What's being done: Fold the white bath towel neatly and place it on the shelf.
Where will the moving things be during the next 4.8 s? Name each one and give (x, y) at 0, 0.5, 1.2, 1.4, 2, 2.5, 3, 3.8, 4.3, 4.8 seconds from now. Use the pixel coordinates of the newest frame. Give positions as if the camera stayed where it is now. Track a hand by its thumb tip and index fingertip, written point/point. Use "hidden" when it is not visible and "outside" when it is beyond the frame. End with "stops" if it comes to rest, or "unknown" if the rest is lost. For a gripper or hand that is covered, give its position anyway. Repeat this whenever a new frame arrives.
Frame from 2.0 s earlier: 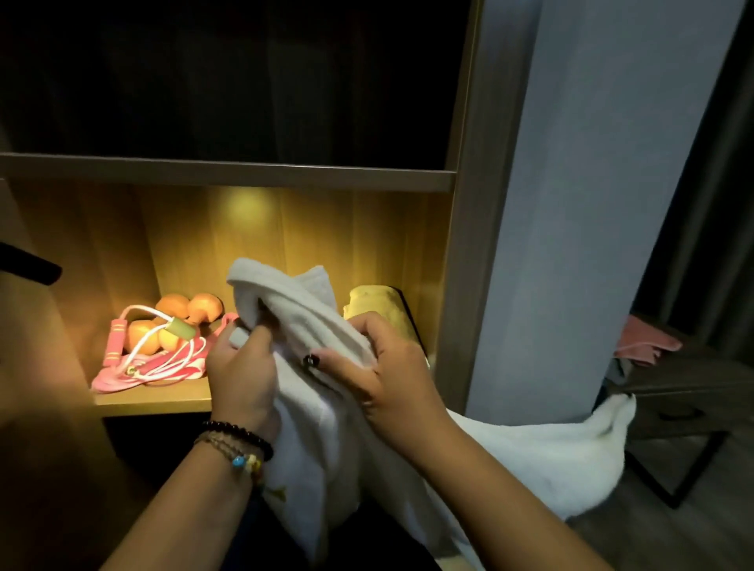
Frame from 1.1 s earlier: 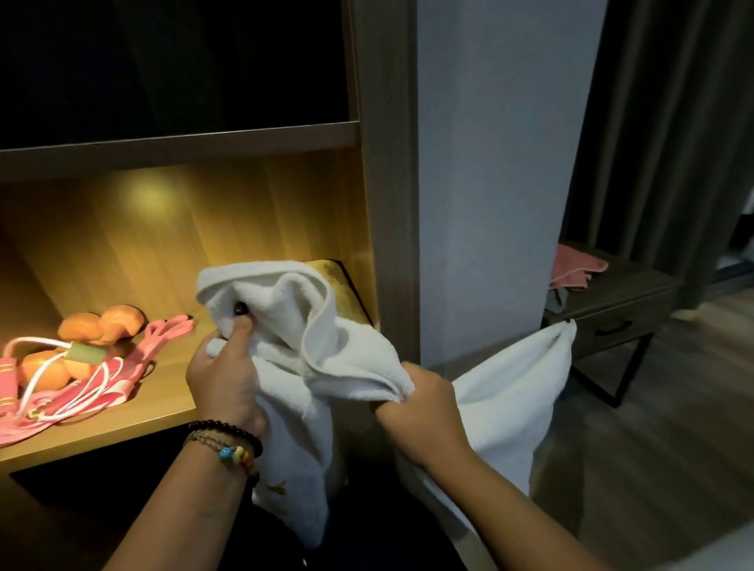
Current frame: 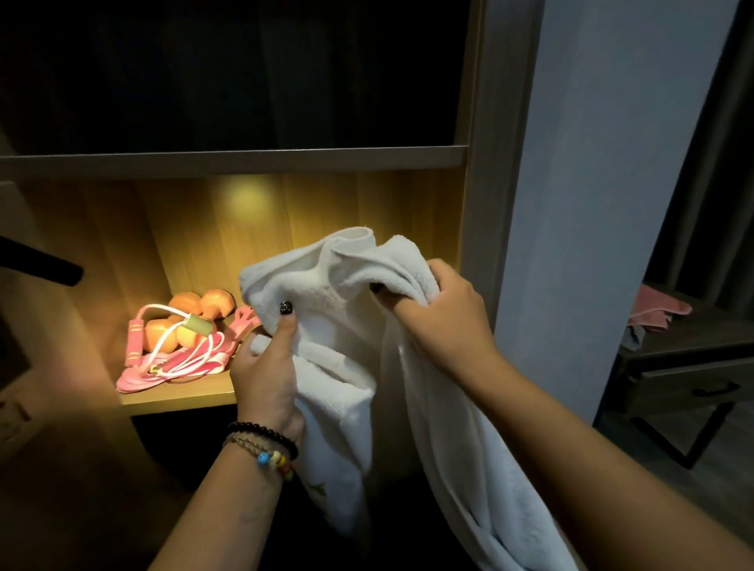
white bath towel: (383, 377) (317, 343) (329, 470) (318, 476) (241, 465) (269, 434) (301, 401) (304, 345) (315, 333) (310, 327)
left hand: (293, 310)/(295, 316) (220, 231)/(239, 254) (223, 433)/(259, 430) (211, 421)/(259, 415) (76, 348)/(120, 375) (217, 335)/(251, 340) (263, 312)/(276, 315) (287, 273)/(291, 234) (272, 246)/(282, 236) (233, 232)/(254, 222)
right hand: (382, 284)/(397, 278) (337, 266)/(343, 248) (390, 426)/(383, 429) (372, 443)/(372, 390) (245, 418)/(276, 434) (264, 343)/(288, 363) (299, 327)/(320, 359) (295, 254)/(290, 258) (308, 267)/(313, 271) (343, 258)/(340, 256)

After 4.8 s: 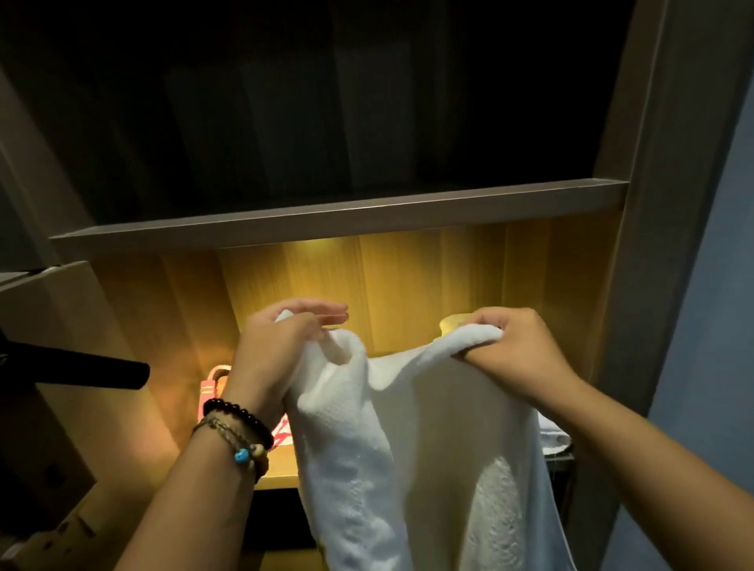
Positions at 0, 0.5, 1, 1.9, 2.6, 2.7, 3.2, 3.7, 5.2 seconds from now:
white bath towel: (424, 459) (472, 474) (463, 453) (473, 511) (440, 502) (454, 517) (493, 543) (457, 526) (435, 538)
left hand: (320, 323)/(346, 311) (427, 353)/(422, 370) (324, 323)/(337, 334) (419, 404)/(426, 404) (347, 382)/(346, 374) (391, 416)/(382, 378) (444, 426)/(448, 410) (386, 409)/(402, 402) (364, 431)/(341, 442)
right hand: (456, 346)/(454, 346) (441, 320)/(448, 329) (468, 347)/(491, 359) (445, 414)/(439, 395) (482, 410)/(488, 410) (490, 412)/(491, 409) (490, 427)/(492, 418) (508, 504)/(504, 500) (442, 445)/(465, 420)

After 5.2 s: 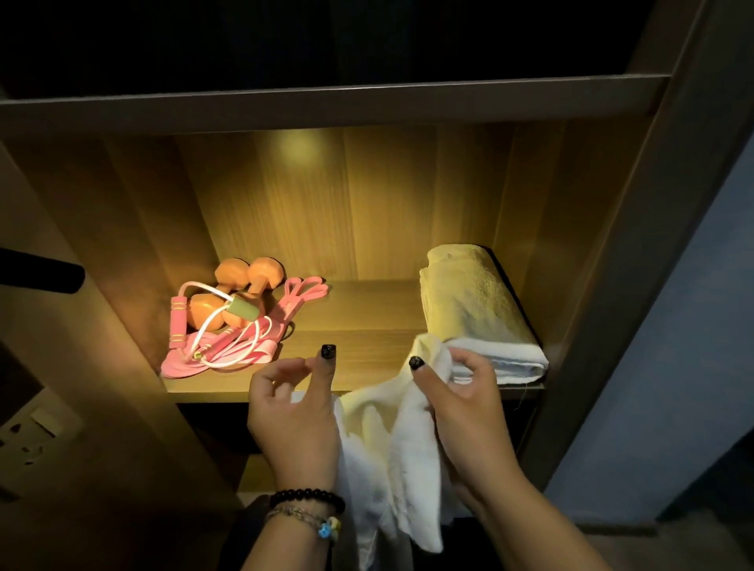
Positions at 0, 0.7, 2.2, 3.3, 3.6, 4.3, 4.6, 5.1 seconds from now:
white bath towel: (395, 453) (345, 483) (399, 474) (409, 504) (386, 476) (433, 372) (496, 349) (408, 401)
left hand: (329, 350)/(304, 360) (275, 363)/(316, 389) (370, 412)/(376, 410) (403, 449)/(394, 434) (365, 372)/(374, 358) (413, 173)/(422, 161) (423, 127)/(429, 125) (295, 209)/(311, 214)
right hand: (411, 367)/(438, 345) (354, 444)/(348, 436) (425, 402)/(412, 393) (398, 423)/(403, 429) (387, 409)/(380, 407) (457, 224)/(466, 241) (513, 159)/(508, 184) (433, 318)/(427, 321)

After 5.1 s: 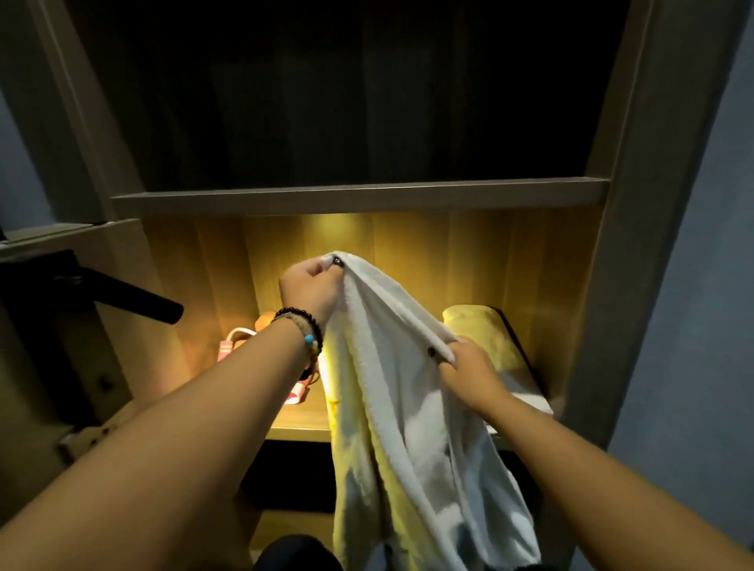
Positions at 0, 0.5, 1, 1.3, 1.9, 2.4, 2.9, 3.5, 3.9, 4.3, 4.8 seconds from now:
white bath towel: (418, 430) (410, 423) (416, 419) (424, 420) (385, 450) (384, 476) (422, 504) (392, 468) (399, 463) (403, 466) (405, 466)
left hand: (335, 269)/(348, 272) (295, 296)/(292, 287) (287, 293)/(284, 283) (283, 314)/(279, 313) (245, 326)/(258, 343) (270, 343)/(260, 361) (417, 437)/(403, 440) (337, 366)/(341, 383) (306, 368)/(306, 392) (312, 365)/(307, 392) (294, 372)/(292, 400)
right hand: (441, 361)/(437, 364) (444, 333)/(439, 313) (477, 337)/(481, 307) (487, 311)/(476, 294) (456, 360)/(455, 348) (459, 382)/(446, 377) (423, 398)/(413, 392) (491, 426)/(474, 420) (504, 422)/(523, 430) (540, 428)/(548, 433) (566, 423)/(571, 413)

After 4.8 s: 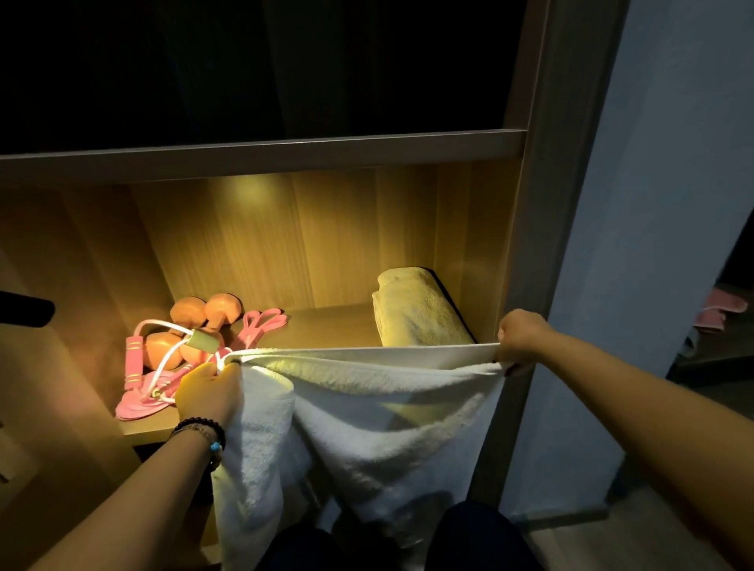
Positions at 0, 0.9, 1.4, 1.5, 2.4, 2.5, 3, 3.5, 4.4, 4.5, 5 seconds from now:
white bath towel: (353, 436) (378, 437) (382, 437) (385, 437) (401, 444) (402, 445) (372, 434) (387, 380) (335, 374) (342, 383) (403, 398)
left hand: (222, 361)/(223, 391) (248, 353)/(252, 372) (259, 349)/(264, 376) (260, 348)/(263, 372) (331, 277)/(337, 311) (327, 280)/(336, 316) (315, 270)/(336, 309) (325, 292)/(310, 279) (297, 265)/(298, 266) (315, 278)/(315, 278) (369, 332)/(375, 311)
right hand: (498, 368)/(501, 358) (515, 364)/(510, 358) (501, 377)/(551, 381) (503, 381)/(551, 386) (433, 363)/(419, 355) (431, 360)/(425, 360) (357, 364)/(357, 365) (358, 282)/(356, 284) (366, 299)/(365, 308) (363, 296)/(364, 305) (370, 299)/(373, 305)

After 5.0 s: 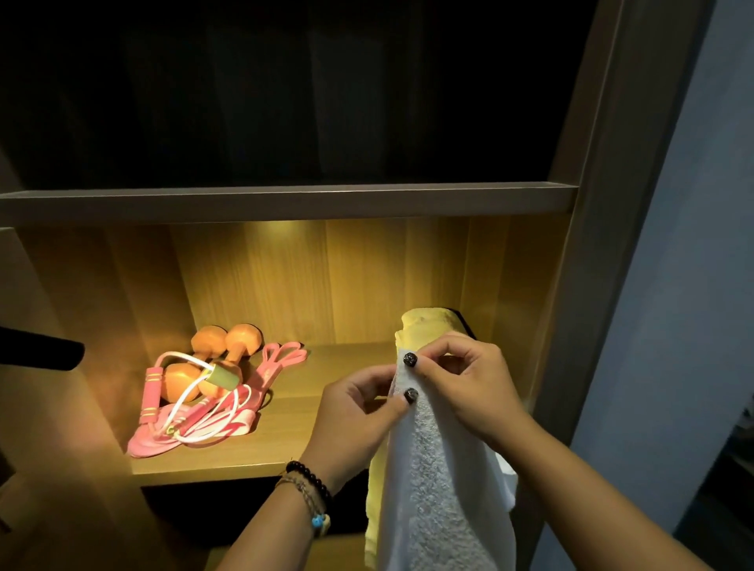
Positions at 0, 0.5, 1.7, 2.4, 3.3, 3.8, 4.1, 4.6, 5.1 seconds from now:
white bath towel: (442, 477) (419, 460) (414, 467) (394, 472) (356, 462) (400, 508) outside hidden outside
left hand: (405, 393)/(411, 370) (387, 360)/(393, 351) (293, 386)/(305, 381) (261, 355)/(257, 349) (200, 347)/(220, 339) (192, 319)/(216, 330) outside unknown
right hand: (409, 359)/(412, 365) (417, 426)/(434, 415) (446, 345)/(467, 342) (435, 355)/(451, 358) (428, 311)/(467, 324) (560, 308)/(572, 291) outside unknown

